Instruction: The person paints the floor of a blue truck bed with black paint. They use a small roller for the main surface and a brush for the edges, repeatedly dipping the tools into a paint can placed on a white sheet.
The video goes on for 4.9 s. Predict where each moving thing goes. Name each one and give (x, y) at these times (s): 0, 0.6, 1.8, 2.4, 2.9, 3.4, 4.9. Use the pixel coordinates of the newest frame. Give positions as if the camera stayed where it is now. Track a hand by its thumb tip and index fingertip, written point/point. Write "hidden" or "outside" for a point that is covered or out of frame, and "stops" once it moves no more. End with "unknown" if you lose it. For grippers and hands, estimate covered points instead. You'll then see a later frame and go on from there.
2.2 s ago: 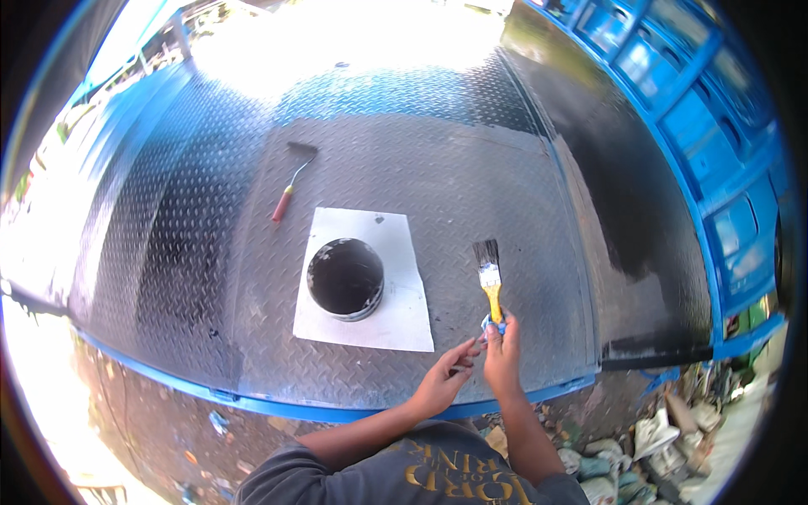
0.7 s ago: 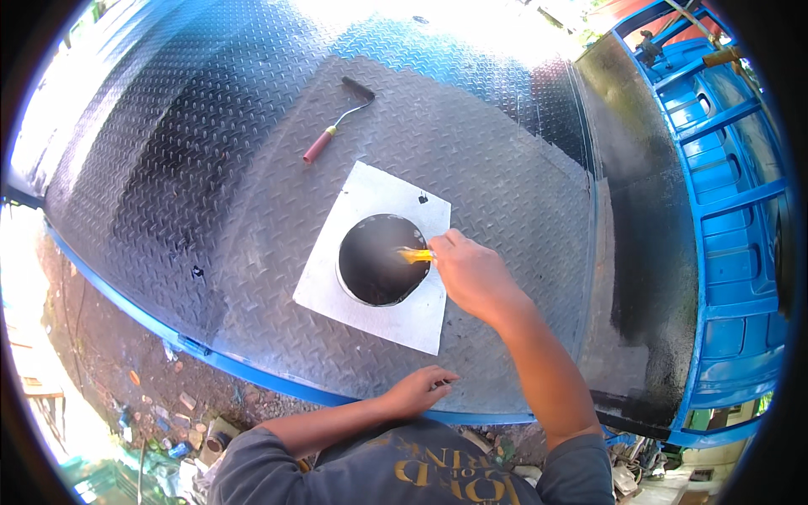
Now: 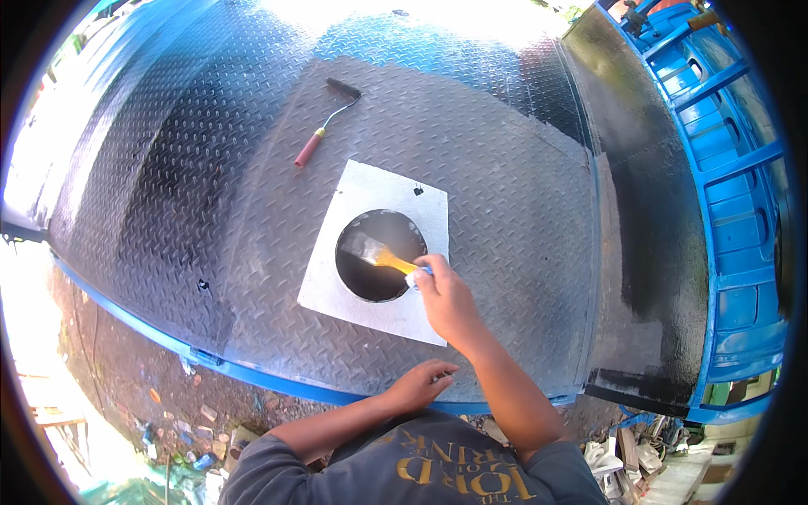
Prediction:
yellow-handled paintbrush with blue rag: (388, 259) (422, 292) (636, 359) (679, 365) (680, 370) stops
left hand: (449, 380)/(456, 369) (425, 333)/(422, 310) (625, 365)/(622, 358) (677, 353)/(678, 345) (680, 356)/(679, 349) stops
right hand: (420, 272)/(420, 267) (438, 317)/(429, 322) (544, 435)/(538, 431) outside outside (420, 504)/(418, 504) (422, 496)/(419, 499)

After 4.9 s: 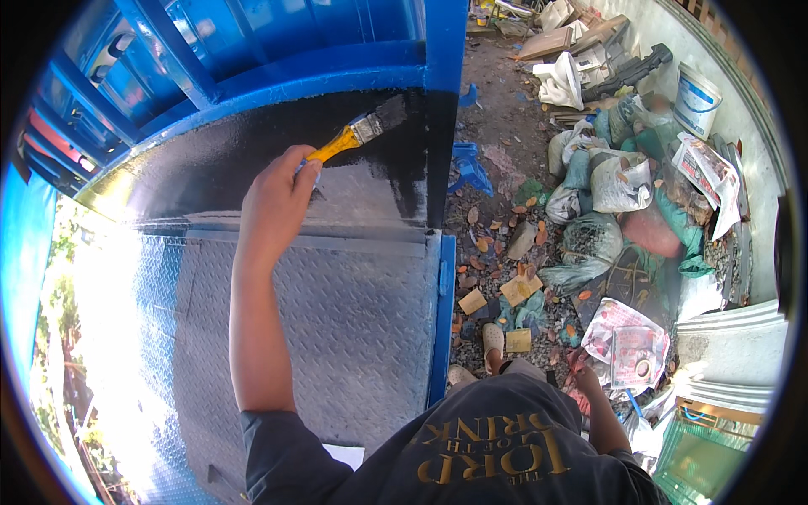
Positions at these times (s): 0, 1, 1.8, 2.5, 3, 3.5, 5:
yellow-handled paintbrush with blue rag: (352, 136) (369, 123) (351, 123) (302, 154) (328, 273) (343, 308) (376, 291)
left hand: (313, 163)/(309, 157) (331, 147)/(323, 136) (316, 149)/(312, 144) (275, 187)/(273, 185) (343, 296)/(350, 291) (369, 319)/(370, 314) (400, 331)/(394, 322)
right hand: (574, 373)/(579, 372) (573, 373)/(579, 372) (575, 370)/(580, 367) (569, 363)/(573, 359) (442, 325)/(438, 309) (389, 332)/(378, 309) (407, 312)/(397, 315)

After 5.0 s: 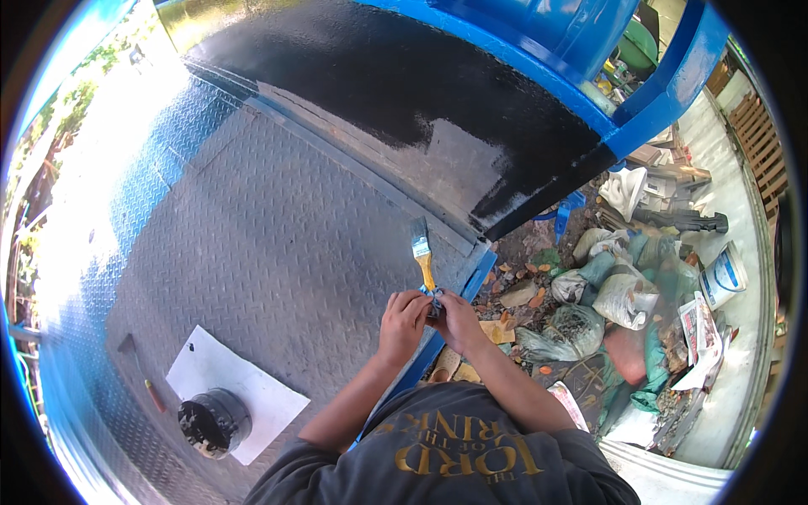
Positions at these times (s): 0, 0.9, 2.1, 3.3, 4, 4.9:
yellow-handled paintbrush with blue rag: (424, 260) (420, 255) (535, 191) (554, 171) (548, 173) (507, 210)
left hand: (426, 309)/(427, 298) (427, 298)/(420, 288) (368, 288)/(348, 258) stops
right hand: (438, 295)/(427, 292) (438, 291)/(425, 281) (517, 222)/(506, 223) (533, 198)/(525, 198) (523, 196)/(515, 195) (488, 228)/(478, 229)

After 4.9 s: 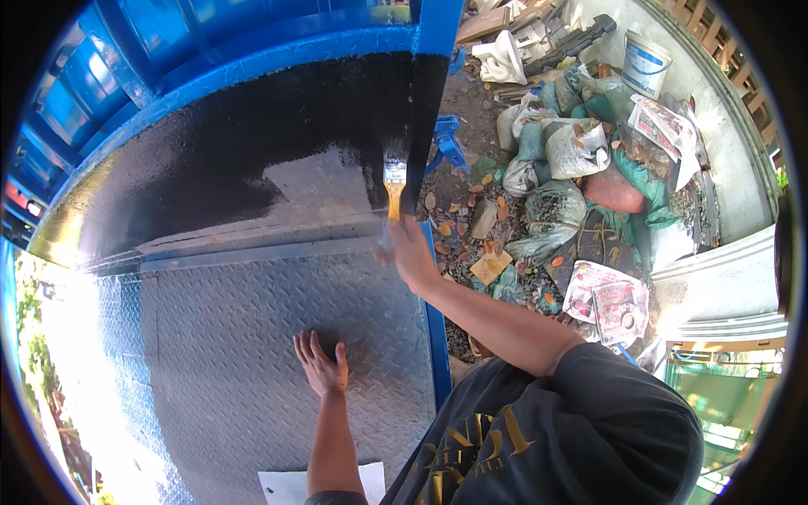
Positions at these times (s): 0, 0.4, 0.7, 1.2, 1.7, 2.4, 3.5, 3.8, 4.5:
yellow-handled paintbrush with blue rag: (395, 187) (385, 231) (388, 183) (398, 126) (358, 125) (255, 150) (320, 120) (335, 131) (372, 132)
right hand: (391, 218)/(384, 225) (389, 262)/(382, 268) (391, 225)/(384, 223) (394, 172)/(387, 174) (341, 176)/(338, 177) (278, 193)/(286, 200) (341, 166)/(334, 176) (349, 182)/(344, 192) (346, 182)/(343, 181)

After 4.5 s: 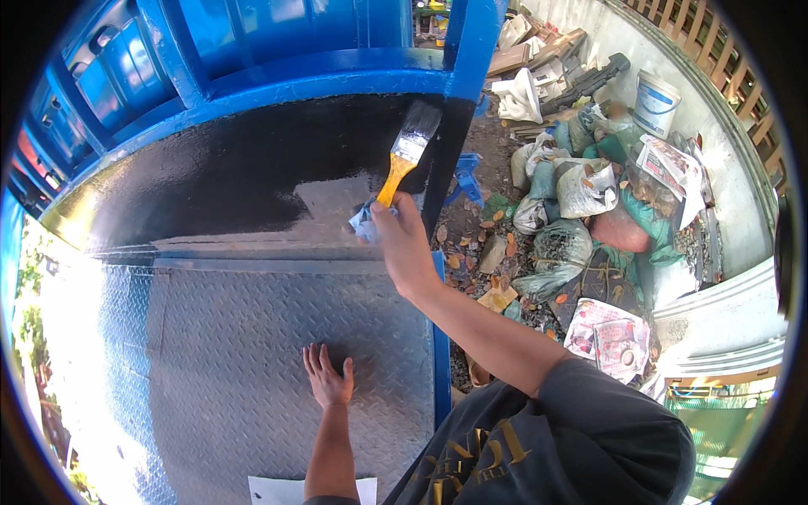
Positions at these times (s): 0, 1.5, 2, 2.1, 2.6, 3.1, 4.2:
yellow-handled paintbrush with blue rag: (401, 163) (329, 141) (301, 143) (297, 144) (273, 148) (238, 154) (249, 195)
right hand: (375, 206)/(371, 205) (294, 179)/(294, 185) (264, 182)/(267, 185) (260, 183)/(263, 185) (239, 188)/(243, 191) (211, 194)/(216, 197) (281, 223)/(293, 203)

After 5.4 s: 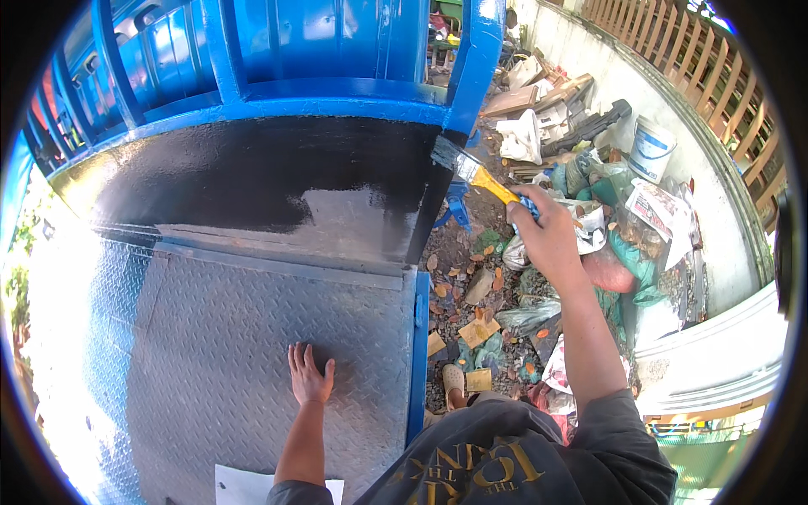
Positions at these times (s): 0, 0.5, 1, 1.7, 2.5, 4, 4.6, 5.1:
yellow-handled paintbrush with blue rag: (480, 177) (477, 164) (485, 165) (502, 167) (497, 171) (394, 354) (302, 428) (217, 452)
left hand: (332, 361)/(307, 347) (330, 361)/(306, 347) (330, 361)/(306, 347) (330, 361)/(305, 347) (330, 361)/(305, 346) (562, 457)/(544, 427) outside outside
right hand: (513, 206)/(514, 193) (512, 192)/(513, 180) (519, 191)/(521, 181) (533, 193)/(535, 187) (531, 197)/(531, 186) (432, 355)/(422, 340) (330, 444)/(327, 437) (227, 444)/(228, 438)

